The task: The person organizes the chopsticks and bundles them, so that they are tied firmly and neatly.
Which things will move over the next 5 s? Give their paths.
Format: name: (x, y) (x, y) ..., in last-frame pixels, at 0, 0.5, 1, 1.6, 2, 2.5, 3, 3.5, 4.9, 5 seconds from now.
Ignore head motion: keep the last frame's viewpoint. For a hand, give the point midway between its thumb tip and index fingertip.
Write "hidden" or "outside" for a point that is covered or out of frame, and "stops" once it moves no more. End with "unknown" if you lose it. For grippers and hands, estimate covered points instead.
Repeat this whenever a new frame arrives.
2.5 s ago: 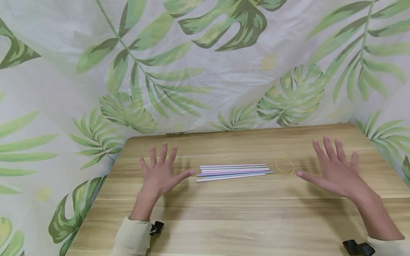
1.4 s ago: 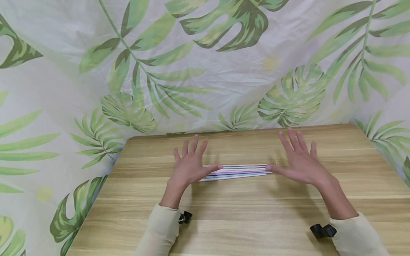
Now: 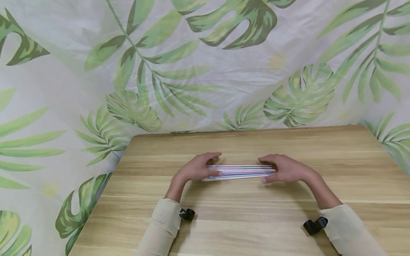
bundle of pastel chopsticks: (239, 172) (240, 173) (243, 177) (246, 183) (247, 184) (247, 183) stops
left hand: (214, 163) (210, 170) (214, 175) (217, 178) stops
right hand: (252, 168) (252, 172) (255, 177) (259, 183) stops

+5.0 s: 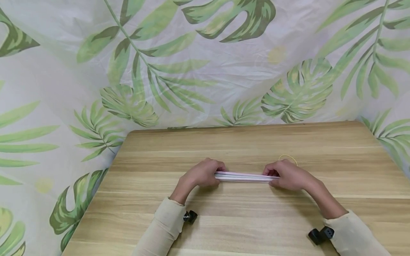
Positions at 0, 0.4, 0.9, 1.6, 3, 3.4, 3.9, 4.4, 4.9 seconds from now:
bundle of pastel chopsticks: (245, 177) (245, 178) (245, 177) (245, 176) (244, 162) (245, 164) (245, 163) (241, 159) (238, 157)
left hand: (213, 178) (212, 178) (214, 176) (215, 176) (216, 162) (219, 165) (217, 164) (213, 162) (210, 160)
right hand: (259, 181) (258, 182) (260, 183) (261, 183) (254, 165) (252, 166) (251, 166) (253, 156) (255, 151)

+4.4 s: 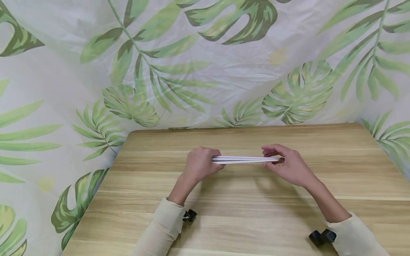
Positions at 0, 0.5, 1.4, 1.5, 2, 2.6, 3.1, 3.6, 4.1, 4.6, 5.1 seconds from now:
right hand: (254, 156) (256, 152) (255, 149) (256, 149) (263, 141) (258, 144) (259, 145) (260, 149) (280, 147) (281, 171) (281, 174)

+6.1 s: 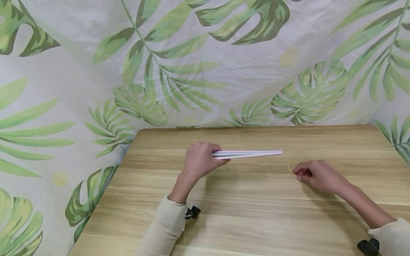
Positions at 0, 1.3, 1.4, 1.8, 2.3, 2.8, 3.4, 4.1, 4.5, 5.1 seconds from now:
yellow rubber band: (295, 168) (296, 165) (294, 160) (288, 153) (283, 153) (280, 155) (276, 153) (278, 160) (274, 160) (269, 164)
right hand: (286, 175) (286, 158) (284, 155) (279, 150) (275, 151) (272, 155) (271, 158) (267, 160) (263, 165) (255, 164)

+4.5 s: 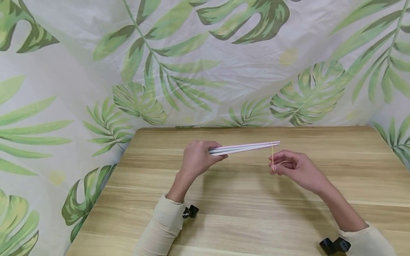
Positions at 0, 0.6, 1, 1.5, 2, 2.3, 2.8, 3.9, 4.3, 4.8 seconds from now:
bundle of pastel chopsticks: (241, 148) (241, 149) (240, 144) (242, 142) (243, 146) (246, 151) (252, 156) (243, 145) (241, 145) (239, 139)
yellow rubber band: (273, 159) (269, 163) (273, 159) (276, 153) (288, 151) (285, 154) (274, 162) (266, 157) (263, 159) (272, 154)
right hand: (262, 163) (255, 163) (259, 157) (260, 152) (271, 145) (269, 149) (260, 161) (256, 164) (250, 165) (261, 155)

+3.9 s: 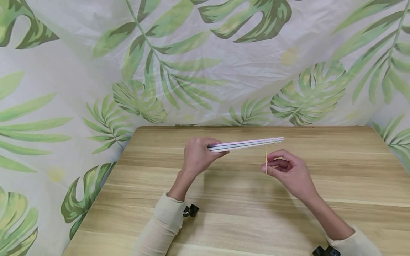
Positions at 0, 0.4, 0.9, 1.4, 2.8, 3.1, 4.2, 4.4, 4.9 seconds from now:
bundle of pastel chopsticks: (243, 144) (241, 144) (239, 138) (243, 142) (251, 155) stops
yellow rubber band: (266, 156) (264, 159) (272, 154) (282, 149) (281, 159) (281, 158) (266, 154) stops
right hand: (256, 164) (251, 164) (261, 155) (271, 145) (264, 157) (269, 155) (266, 155) (264, 154) (259, 151)

